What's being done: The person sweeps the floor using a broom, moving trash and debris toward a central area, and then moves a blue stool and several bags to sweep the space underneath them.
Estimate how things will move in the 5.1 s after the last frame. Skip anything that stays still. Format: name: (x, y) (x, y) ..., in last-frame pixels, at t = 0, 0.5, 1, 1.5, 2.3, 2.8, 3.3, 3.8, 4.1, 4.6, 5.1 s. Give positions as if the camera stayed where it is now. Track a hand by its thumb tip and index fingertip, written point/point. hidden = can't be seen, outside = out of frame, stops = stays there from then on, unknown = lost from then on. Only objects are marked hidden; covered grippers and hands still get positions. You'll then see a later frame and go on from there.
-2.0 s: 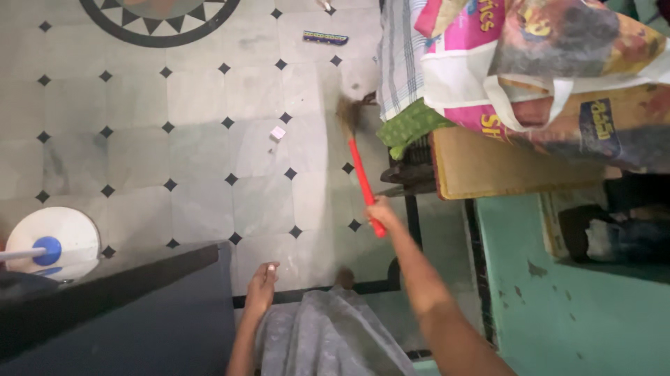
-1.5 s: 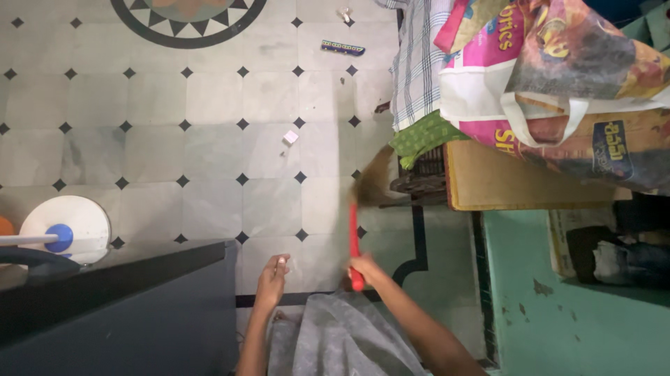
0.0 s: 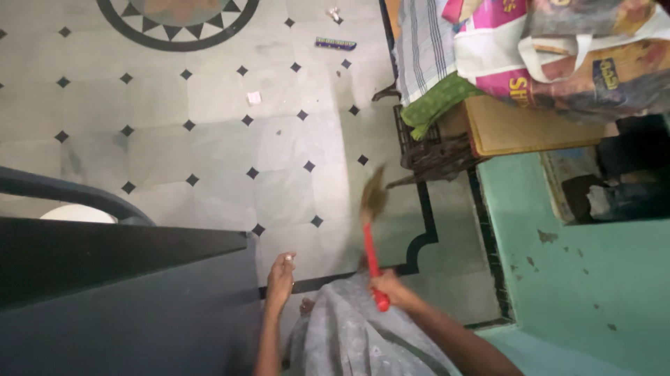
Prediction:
red-handled grass broom: (368, 232) (314, 149) (326, 189) (332, 54) (330, 73) (308, 109) (319, 30) (356, 69) (355, 2) (352, 107) (298, 136)
small pinkish-white box: (253, 97) (253, 97) (253, 97) (243, 44) (231, 27) stops
left hand: (288, 258)/(293, 255) (265, 255)/(271, 252) (279, 191)/(281, 192) (282, 154)/(282, 159) (265, 137)/(266, 141) (251, 97)/(255, 101) (240, 83)/(244, 90) (287, 22)/(289, 31) (290, 10)/(293, 19) outside (293, 11)/(294, 17)
right hand: (366, 280)/(366, 277) (326, 198)/(329, 195) (390, 181)/(375, 169) (374, 90)/(377, 91) (375, 87)/(374, 82) (378, 115)/(363, 102) (363, 57)/(362, 48) (402, 65)/(397, 57) (393, 26)/(392, 17) (347, 163)/(356, 172) (258, 155)/(272, 157)

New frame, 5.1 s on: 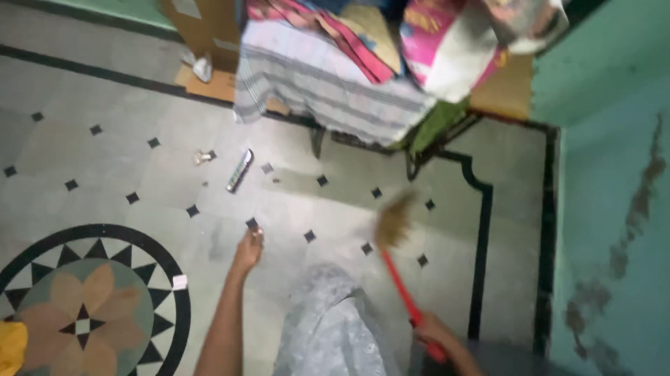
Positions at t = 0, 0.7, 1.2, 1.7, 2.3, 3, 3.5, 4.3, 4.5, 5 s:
red-handled grass broom: (394, 272) (400, 305) (317, 209) (312, 242) (247, 219) (250, 171) (241, 170) (44, 89) (126, 123) (126, 123)
long dark blue box: (240, 170) (240, 170) (240, 170) (240, 170) (123, 174) (154, 177) stops
left hand: (261, 229)/(260, 228) (244, 246)/(243, 242) (163, 240)/(173, 239) (162, 223)/(174, 225) (147, 216)/(162, 215) (144, 205)/(158, 206) (144, 204)/(159, 206) (115, 149)/(107, 145) (131, 109)/(136, 109) (285, 82)/(286, 90)
right hand: (413, 324)/(415, 309) (399, 375)/(400, 368) (313, 254)/(318, 250) (309, 307)/(318, 290) (276, 309)/(284, 277) (284, 242)/(288, 222) (240, 211)/(247, 208) (192, 120)/(192, 103) (267, 124)/(273, 117) (442, 132)/(433, 136)

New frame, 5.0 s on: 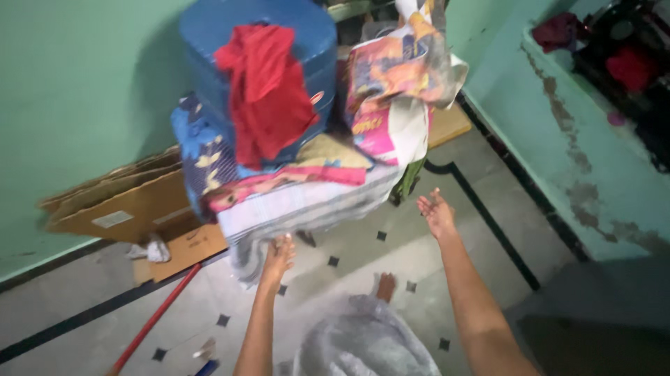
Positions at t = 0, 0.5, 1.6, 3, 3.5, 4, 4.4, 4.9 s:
flattened cardboard box: (131, 207) (131, 207) (131, 207) (131, 207) (131, 207) (126, 183) (132, 186) (139, 198)
cloth-covered sewing table piled with things: (325, 178) (333, 179) (339, 172) (241, 171) stops
left hand: (286, 238)/(282, 238) (270, 210)/(279, 212) (276, 210)/(278, 211) (134, 265)/(112, 265) (49, 271)/outside (60, 225)/(38, 191) (84, 213)/(79, 178) (90, 211)/(88, 192)
right hand: (434, 185)/(425, 189) (432, 136)/(424, 142) (430, 136)/(428, 144) (323, 254)/(330, 256) (197, 267)/(180, 232) (166, 194)/(137, 161) (159, 188)/(140, 158) (151, 182)/(147, 177)

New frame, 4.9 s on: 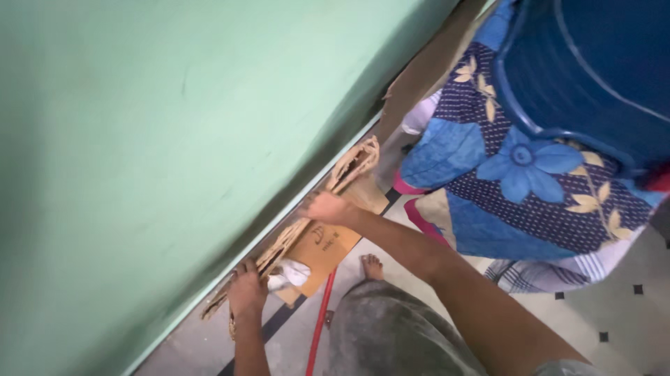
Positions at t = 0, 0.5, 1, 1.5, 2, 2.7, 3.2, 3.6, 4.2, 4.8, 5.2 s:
red-handled grass broom: (318, 329) (318, 329) (318, 329) (318, 329) (318, 329) (318, 329) (318, 329) (318, 329) (318, 329) (318, 329) outside
flattened cardboard box: (293, 235) (321, 212) (343, 171) (446, 27) outside (525, 19) hidden hidden hidden hidden hidden
left hand: (267, 281)/(248, 259) (276, 261)/(262, 249) (305, 212)/(286, 195) (413, 65)/(390, 58) outside outside (470, 125)/(423, 91) outside/(308, 360) outside (380, 359)/(364, 360) (369, 336)/(356, 338)
right hand: (315, 214)/(303, 209) (345, 155)/(323, 155) (377, 81)/(357, 82) outside outside outside (510, 53)/(455, 38) (416, 272)/(386, 271) (414, 294)/(404, 295) (364, 283)/(351, 291) (337, 266)/(326, 268)

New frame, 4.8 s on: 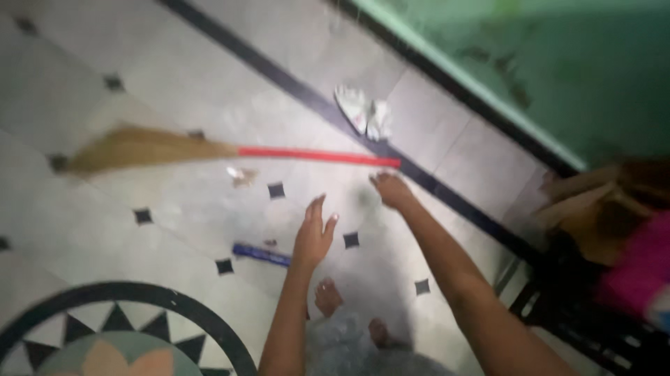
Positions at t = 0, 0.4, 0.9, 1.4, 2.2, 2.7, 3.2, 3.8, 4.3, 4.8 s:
red-handled grass broom: (243, 153) (253, 146) (224, 160) (425, 282) outside hidden outside hidden outside outside
crumpled white paper: (363, 113) (363, 113) (363, 113) (363, 113) (363, 113) (233, 9) (219, 13) stops
small clear bottle with white cap: (241, 175) (241, 175) (241, 175) (241, 175) (241, 175) (241, 175) (241, 175) (49, 223) (84, 211) (84, 211)
left hand: (334, 216)/(321, 196) (331, 205)/(320, 190) (324, 231)/(310, 212) (333, 328)/(317, 291) outside/(149, 375) outside/(154, 372) outside outside/(199, 375) (229, 375)/(206, 310) (332, 262)/(312, 212)
right hand: (385, 191)/(369, 177) (381, 160)/(375, 146) (365, 216)/(365, 205) outside/(430, 363) (377, 354)/(387, 347) outside outside outside (452, 328)/(464, 324) (493, 249)/(498, 223)

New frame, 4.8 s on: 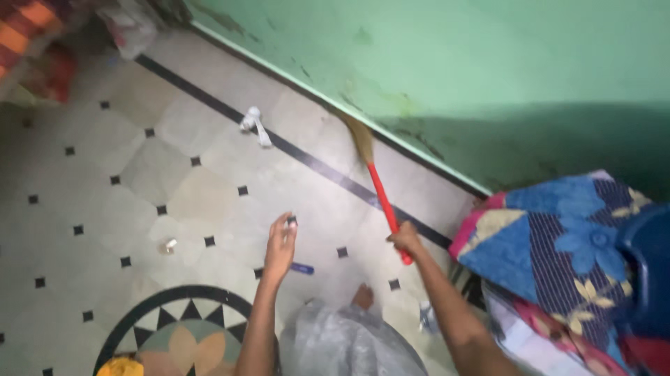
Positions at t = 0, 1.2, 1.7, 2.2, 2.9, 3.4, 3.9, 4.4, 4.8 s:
red-handled grass broom: (375, 178) (225, 168) (277, 98) (233, 66) (201, 32) (167, 47) (139, 51) (100, 22) (73, 51)
crumpled white paper: (254, 125) (174, 168) (76, 207) stops
small blue cap: hidden (107, 57) (107, 57) (107, 57) (107, 57) (107, 57) (107, 57) (107, 57) outside
left hand: (292, 226)/(288, 214) (202, 186)/(211, 185) (197, 161)/(207, 162) (206, 116)/(215, 117) (153, 121)/(163, 125) (128, 111)/(139, 115) (79, 90)/(96, 96) (51, 121)/(74, 127) (50, 127)/(68, 129)
right hand: (383, 240)/(390, 229) (298, 181)/(286, 173) (311, 140)/(306, 128) (306, 94)/(294, 80) (261, 62)/(254, 54) (238, 44)/(229, 37) (194, 50)/(189, 47) (143, 32)/(142, 30) (142, 31)/(134, 27)

